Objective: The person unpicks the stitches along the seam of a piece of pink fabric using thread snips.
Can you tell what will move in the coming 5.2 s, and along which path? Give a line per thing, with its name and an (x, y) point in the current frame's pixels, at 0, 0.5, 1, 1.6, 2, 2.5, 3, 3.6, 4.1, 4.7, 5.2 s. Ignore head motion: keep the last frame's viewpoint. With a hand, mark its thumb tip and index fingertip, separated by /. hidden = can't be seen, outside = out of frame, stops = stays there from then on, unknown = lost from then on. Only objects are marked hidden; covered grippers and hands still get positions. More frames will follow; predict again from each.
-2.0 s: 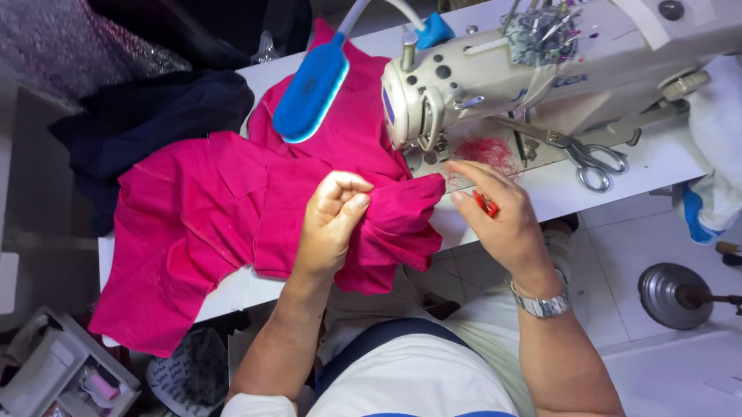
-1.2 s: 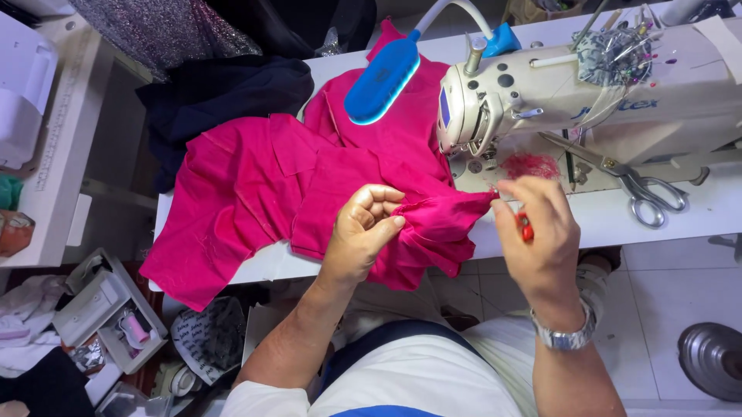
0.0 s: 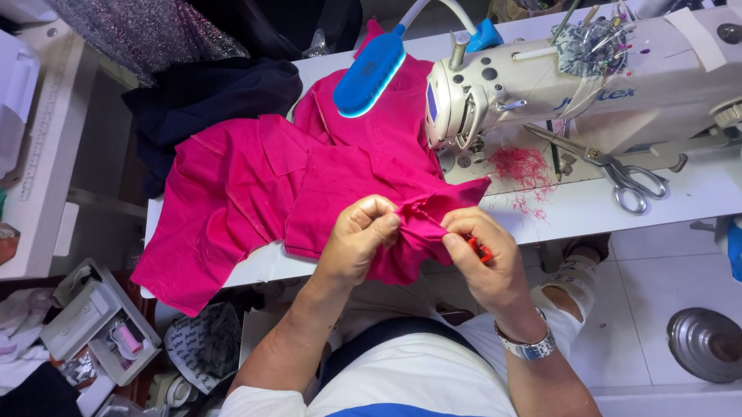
pink fabric garment: (308, 188) (310, 186) (308, 187) (312, 181) (313, 176) (311, 175) (302, 179) (316, 173) (318, 173) (319, 176) (319, 168)
red thread snips: (479, 248) (514, 254) (508, 267) (518, 252) (467, 223) (472, 218) (492, 236) (574, 203) (488, 208) (504, 226) (578, 236)
left hand: (394, 217)/(395, 219) (367, 197)/(370, 199) (364, 199)/(367, 200) (370, 198)/(368, 208) (376, 198)/(372, 207) (373, 198)/(370, 208) (381, 201)/(380, 209) (377, 200)/(379, 209) (418, 231)/(420, 208) (443, 301)/(444, 288) (450, 282)/(477, 265)
right hand: (448, 240)/(447, 236) (486, 240)/(481, 239) (483, 257)/(485, 257) (493, 221)/(495, 210) (454, 207)/(446, 188) (455, 210)/(456, 197) (469, 199)/(469, 188) (545, 182)/(550, 191) (455, 202)/(458, 165) (472, 216)/(466, 208) (535, 218)/(533, 212)

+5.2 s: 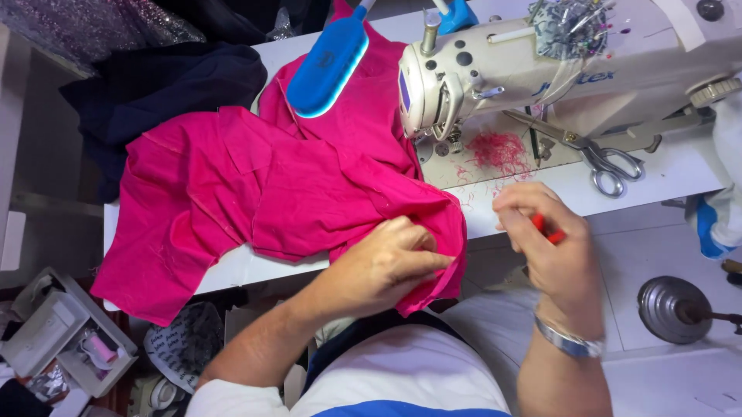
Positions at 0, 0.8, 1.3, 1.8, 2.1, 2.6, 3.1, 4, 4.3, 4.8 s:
pink fabric garment: (278, 176) (281, 191) (275, 180) (282, 184) (277, 190) (287, 184) (288, 178) (295, 179) stops
red thread snips: (545, 228) (507, 274) (514, 250) (512, 238) (512, 237) (505, 221) (512, 225) (502, 213) (506, 216) (523, 212)
left hand: (422, 282)/(448, 263) (402, 196)/(401, 183) (329, 211)/(332, 196) (268, 201)/(270, 179) (271, 228)/(259, 204) (249, 222)/(244, 211) (202, 160)/(203, 152) (370, 188)/(375, 173) (368, 182)/(366, 177) (376, 180)/(371, 180)
right hand: (503, 211)/(500, 205) (474, 269)/(472, 253) (480, 244)/(475, 232) (483, 234)/(481, 222) (486, 229)/(484, 217) (478, 218)/(477, 211) (482, 215)/(479, 204) (476, 209)/(476, 204) (477, 208)/(477, 203) (490, 207)/(491, 200)

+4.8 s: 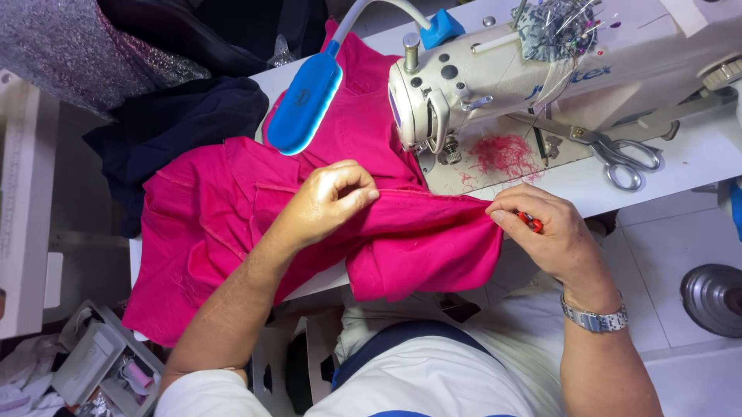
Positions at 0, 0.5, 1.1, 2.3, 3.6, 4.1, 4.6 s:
red thread snips: (529, 219) (481, 217) (433, 206) (415, 207) (427, 204) (410, 220) (494, 221)
left hand: (375, 195)/(370, 195) (377, 191)/(381, 195) (380, 200)/(381, 204) (382, 209)/(382, 201) (383, 203)/(386, 207) (385, 207)/(389, 212) (387, 204)/(391, 212)
right hand: (495, 215)/(495, 207) (445, 199)/(439, 188) (400, 196)/(394, 186) (388, 190)/(387, 182) (410, 196)/(407, 181) (384, 207)/(388, 200) (468, 191)/(471, 190)

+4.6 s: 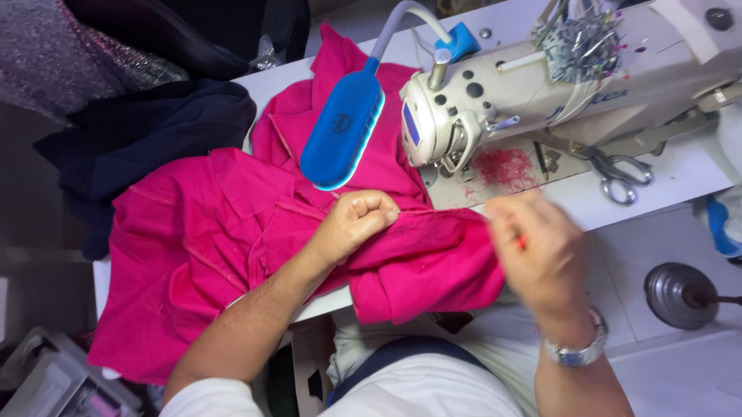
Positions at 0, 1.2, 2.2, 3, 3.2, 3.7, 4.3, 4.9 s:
red thread snips: (519, 239) (427, 254) (438, 257) (433, 264) (424, 260) (521, 200) (437, 254) (447, 253)
right hand: (492, 207)/(494, 206) (418, 234)/(419, 227) (424, 230)/(423, 222) (426, 240)/(420, 230) (418, 237)/(415, 229) (516, 186)/(514, 172) (430, 230)/(421, 217) (440, 223)/(439, 218)

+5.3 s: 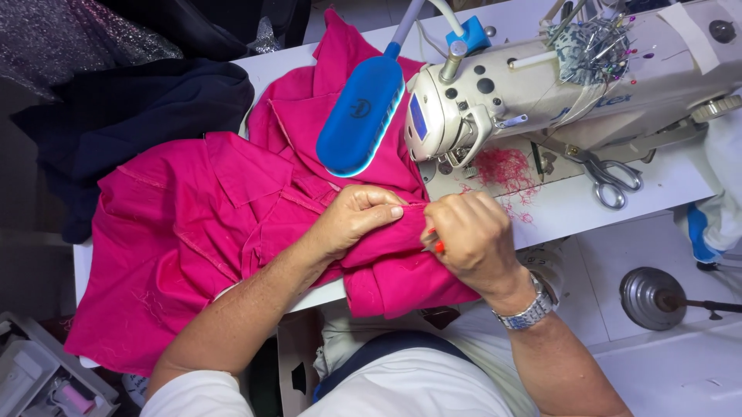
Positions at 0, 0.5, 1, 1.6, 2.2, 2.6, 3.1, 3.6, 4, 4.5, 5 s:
red thread snips: (436, 242) (542, 202) (490, 205) (496, 203) (431, 234) (428, 234) (427, 234) (425, 233) (414, 226) (432, 235) (431, 235)
right hand: (424, 222)/(429, 217) (523, 204)/(546, 179) (469, 207)/(476, 180) (474, 208)/(477, 187) (417, 242)/(421, 219) (413, 240)/(419, 217) (411, 241)/(416, 221) (411, 239)/(414, 220) (424, 227)/(410, 226) (418, 239)/(419, 221) (416, 237)/(418, 219)

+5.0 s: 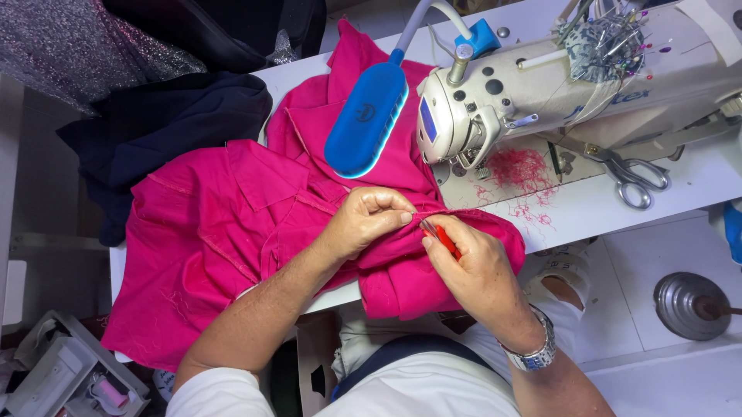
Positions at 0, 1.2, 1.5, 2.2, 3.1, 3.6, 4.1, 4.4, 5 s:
right hand: (427, 240)/(429, 221) (423, 239)/(426, 224) (421, 239)/(429, 228) (424, 237)/(429, 215) (430, 240)/(430, 220) (425, 239)/(427, 220) (425, 237)/(430, 218) (445, 226)/(427, 222) (434, 238)/(434, 222)

